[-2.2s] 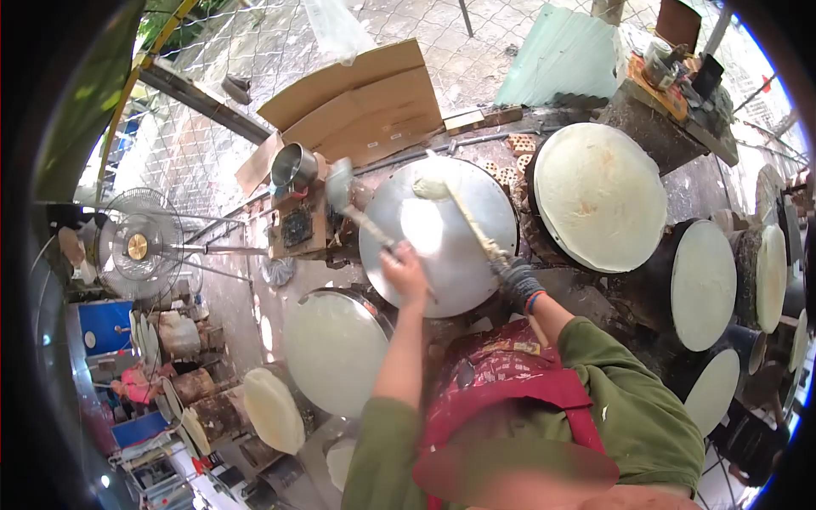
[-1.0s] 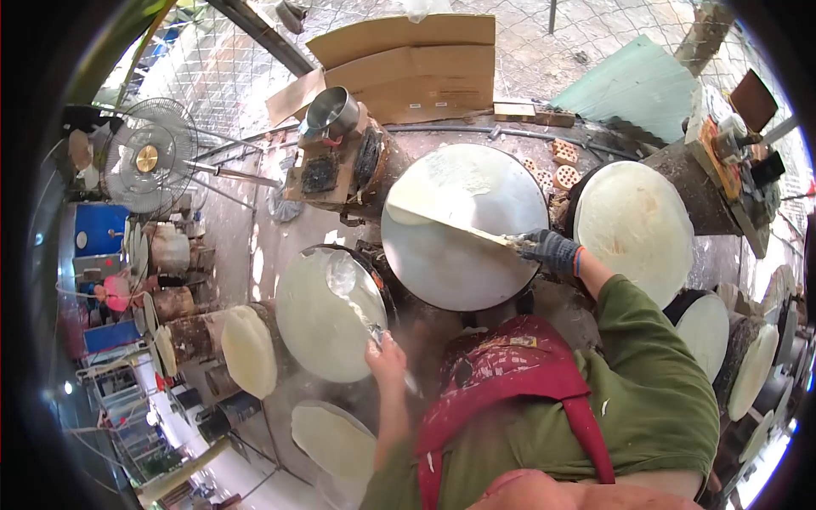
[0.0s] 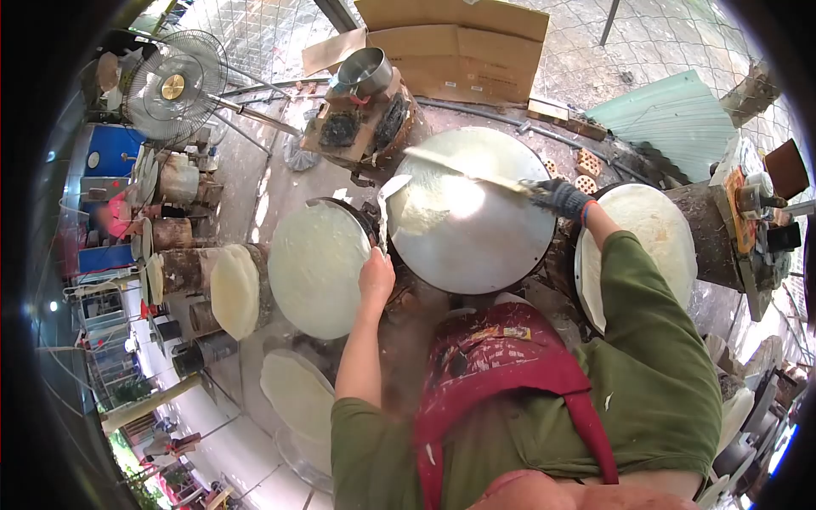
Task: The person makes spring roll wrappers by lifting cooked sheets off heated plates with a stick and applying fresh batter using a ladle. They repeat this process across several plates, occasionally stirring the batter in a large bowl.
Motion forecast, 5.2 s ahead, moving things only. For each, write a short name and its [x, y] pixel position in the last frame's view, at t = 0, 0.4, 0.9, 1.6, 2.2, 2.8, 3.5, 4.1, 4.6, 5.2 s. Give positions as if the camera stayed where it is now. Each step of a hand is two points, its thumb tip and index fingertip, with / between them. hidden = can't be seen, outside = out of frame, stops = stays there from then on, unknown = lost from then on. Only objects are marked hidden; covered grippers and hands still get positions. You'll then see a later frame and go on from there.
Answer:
metal ladle: [384, 219] [409, 297] [315, 297] [350, 336] [384, 327] [382, 335] [407, 299] [429, 278] [392, 298] [410, 414]
long flat wooden stick: [491, 178] [494, 269] [428, 270] [502, 290] [534, 240] [549, 227] [539, 256] [504, 293] [475, 308] [626, 292]
left hand: [387, 255]/[380, 260] [399, 342]/[392, 340] [328, 334]/[333, 330] [370, 365]/[375, 362] [403, 361]/[407, 359] [400, 366]/[405, 366] [420, 327]/[425, 331] [440, 292]/[445, 295] [369, 323]/[386, 329] [409, 442]/[423, 437]
right hand: [529, 198]/[528, 196] [539, 291]/[536, 284] [423, 285]/[430, 284] [497, 314]/[501, 302] [544, 277]/[552, 275] [546, 268]/[548, 261] [551, 280]/[548, 280] [499, 320]/[499, 314] [501, 340]/[508, 323] [629, 292]/[627, 274]

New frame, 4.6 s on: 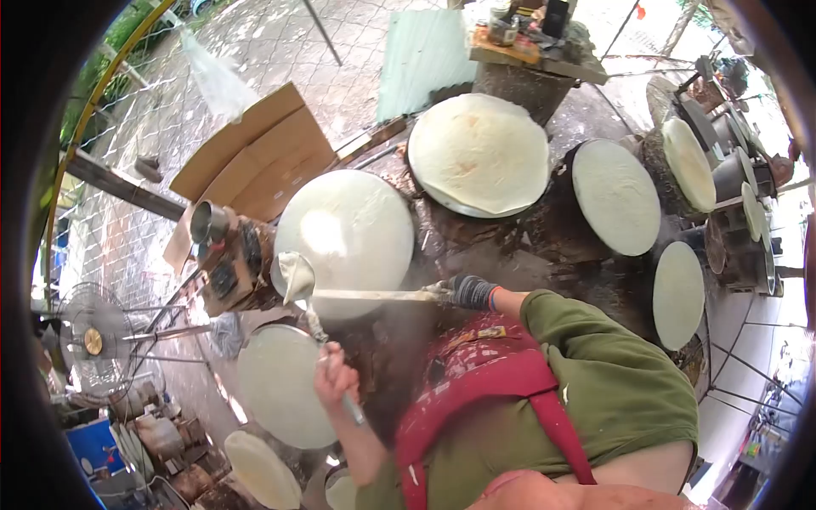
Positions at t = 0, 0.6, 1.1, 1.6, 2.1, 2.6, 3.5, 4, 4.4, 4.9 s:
metal ladle: [314, 321] [411, 393] outside outside outside outside outside outside outside outside
long flat wooden stick: [402, 296] [473, 168] [317, 312] outside outside outside [231, 458] outside [464, 508] [530, 500]
round spring roll wrapper: [479, 153] [478, 146] [422, 360] outside outside outside hidden hidden hidden hidden
round spring roll wrapper: [342, 491] [342, 491] [342, 491] [342, 491] outside outside [264, 484] [267, 477] stops
left hand: [317, 356]/[330, 347] [438, 418]/[442, 402] outside outside outside outside outside outside outside outside
right hand: [443, 295]/[436, 281] [475, 165]/[460, 159] [363, 272]/[334, 263] outside outside outside [258, 471]/[251, 454] outside [501, 506]/[489, 502] [559, 487]/[551, 482]

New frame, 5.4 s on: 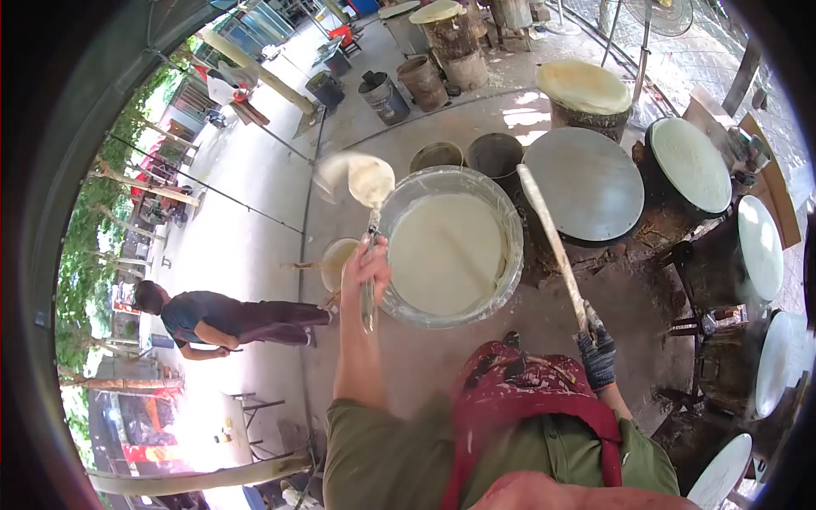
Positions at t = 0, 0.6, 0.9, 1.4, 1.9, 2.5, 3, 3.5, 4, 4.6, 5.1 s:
metal ladle: [372, 227] [521, 149] [602, 146] [527, 128] [494, 171] [520, 191] [531, 199] [518, 194] [544, 215] [490, 212] [473, 266]
long flat wooden stick: [562, 261] [627, 223] [641, 169] [624, 178] [617, 168] [603, 170] [604, 150] [597, 178] [606, 184] [553, 222] [570, 238]
left hand: [362, 237]/[379, 241] [512, 152]/[523, 159] [606, 152]/[611, 162] [549, 156]/[546, 157] [509, 194]/[511, 201] [541, 210]/[543, 218] [552, 215]/[557, 222] [535, 209]/[529, 217] [557, 238]/[546, 242] [512, 246]/[511, 247] [494, 292]/[495, 295]
right hand: [580, 335]/[588, 312] [636, 271]/[639, 259] [656, 215]/[658, 206] [639, 202]/[641, 196] [628, 195]/[628, 195] [628, 182]/[625, 185] [629, 163]/[629, 169] [633, 177]/[623, 178] [639, 180]/[631, 185] [555, 235]/[551, 239] [590, 260]/[591, 253]

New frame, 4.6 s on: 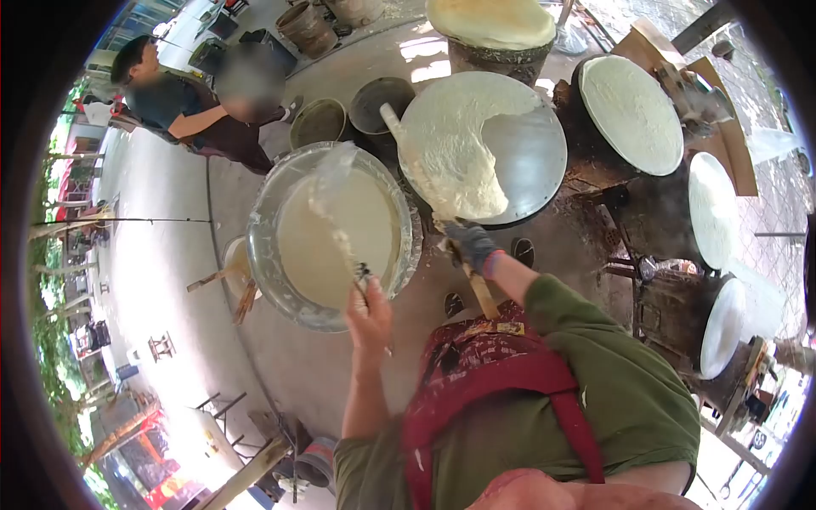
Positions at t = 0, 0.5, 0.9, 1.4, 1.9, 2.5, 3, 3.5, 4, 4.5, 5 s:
metal ladle: [343, 242] [340, 307] [406, 279] [449, 274] [463, 266] [493, 117] [471, 175] [586, 141] [750, 358] [740, 350] [760, 295]
long flat wooden stick: [441, 210] [468, 220] [522, 223] [555, 186] [560, 146] [562, 177] [524, 199] [567, 222] [686, 398] [713, 377] [726, 349]
left hand: [376, 283]/[376, 281] [369, 331]/[372, 333] [438, 309]/[441, 311] [476, 297]/[479, 302] [493, 292]/[496, 299] [501, 125]/[502, 136] [479, 185]/[485, 193] [564, 155]/[575, 178] [748, 355]/[742, 364] [736, 358]/[733, 350] [751, 299]/[750, 299]
right hand: [444, 230]/[440, 231] [494, 245]/[496, 235] [540, 238]/[540, 232] [578, 206]/[577, 201] [583, 178]/[577, 168] [586, 206]/[580, 208] [529, 237]/[524, 233] [575, 270]/[575, 251] [670, 409]/[670, 407] [706, 380]/[704, 381] [721, 352]/[717, 351]

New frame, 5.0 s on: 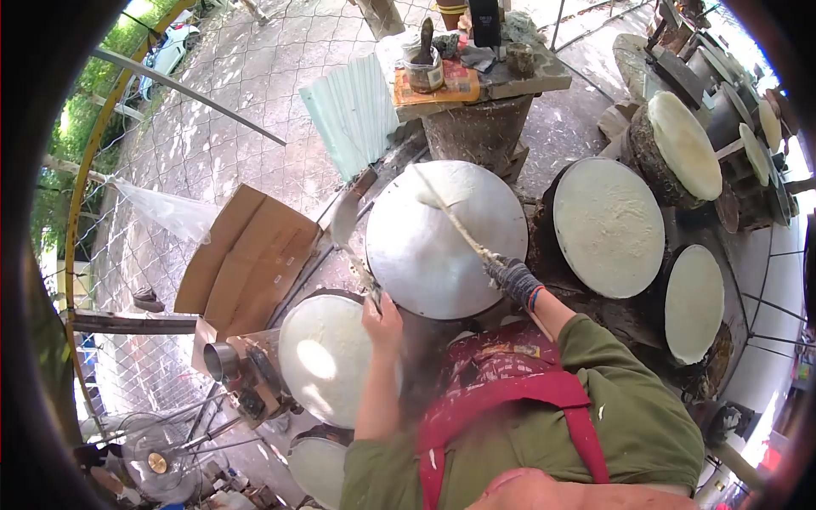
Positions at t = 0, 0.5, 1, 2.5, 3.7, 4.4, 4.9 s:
metal ladle: [357, 261] [362, 320] [377, 333] [419, 337] [387, 395] [438, 371] [431, 395]
long flat wooden stick: [474, 245] [480, 231] [471, 191] [480, 257] [507, 270] [518, 245] [475, 211]
left hand: [382, 295]/[384, 296] [390, 343]/[393, 346] [411, 352]/[416, 355] [437, 369]/[429, 372] [424, 417]/[426, 415] [470, 391]/[474, 390] [463, 410]/[468, 409]
right hand: [486, 269]/[486, 267] [504, 242]/[501, 240] [503, 197]/[500, 198] [526, 245]/[517, 241] [518, 288]/[522, 290] [543, 266]/[546, 264] [504, 238]/[504, 221]

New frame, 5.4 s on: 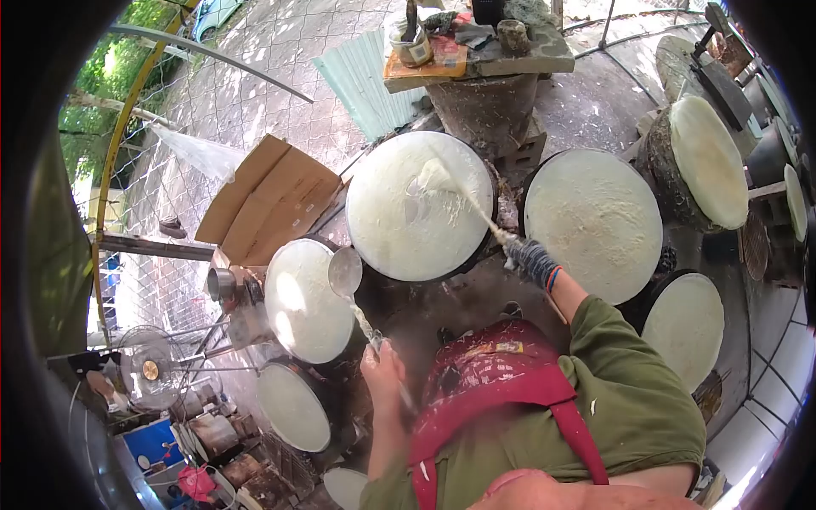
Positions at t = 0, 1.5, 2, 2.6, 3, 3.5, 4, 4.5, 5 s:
metal ladle: [360, 315] [379, 234] [334, 234] [416, 297] [448, 311] [472, 295] [548, 334] [625, 397] [618, 387]
long flat wooden stick: [492, 227] [469, 255] [448, 269] [559, 277] [615, 206] [737, 251] [644, 392] [727, 362] [729, 334]
round spring roll wrapper: [593, 224] [593, 224] [593, 224] [606, 228] [621, 212] [755, 233] [695, 362] stops
left hand: [386, 343]/[391, 344] [391, 246]/[391, 249] [324, 253]/[340, 255] [398, 325]/[415, 326] [434, 344]/[451, 340] [453, 316]/[467, 321] [524, 353]/[539, 356] [601, 425]/[616, 425] [592, 416]/[609, 414]
right hand: [503, 241]/[506, 252] [469, 274]/[473, 273] [452, 289]/[457, 285] [587, 289]/[588, 264] [657, 240]/[658, 227] [780, 316]/[790, 305] [661, 407]/[669, 392] [717, 384]/[724, 376] [718, 364]/[728, 352]

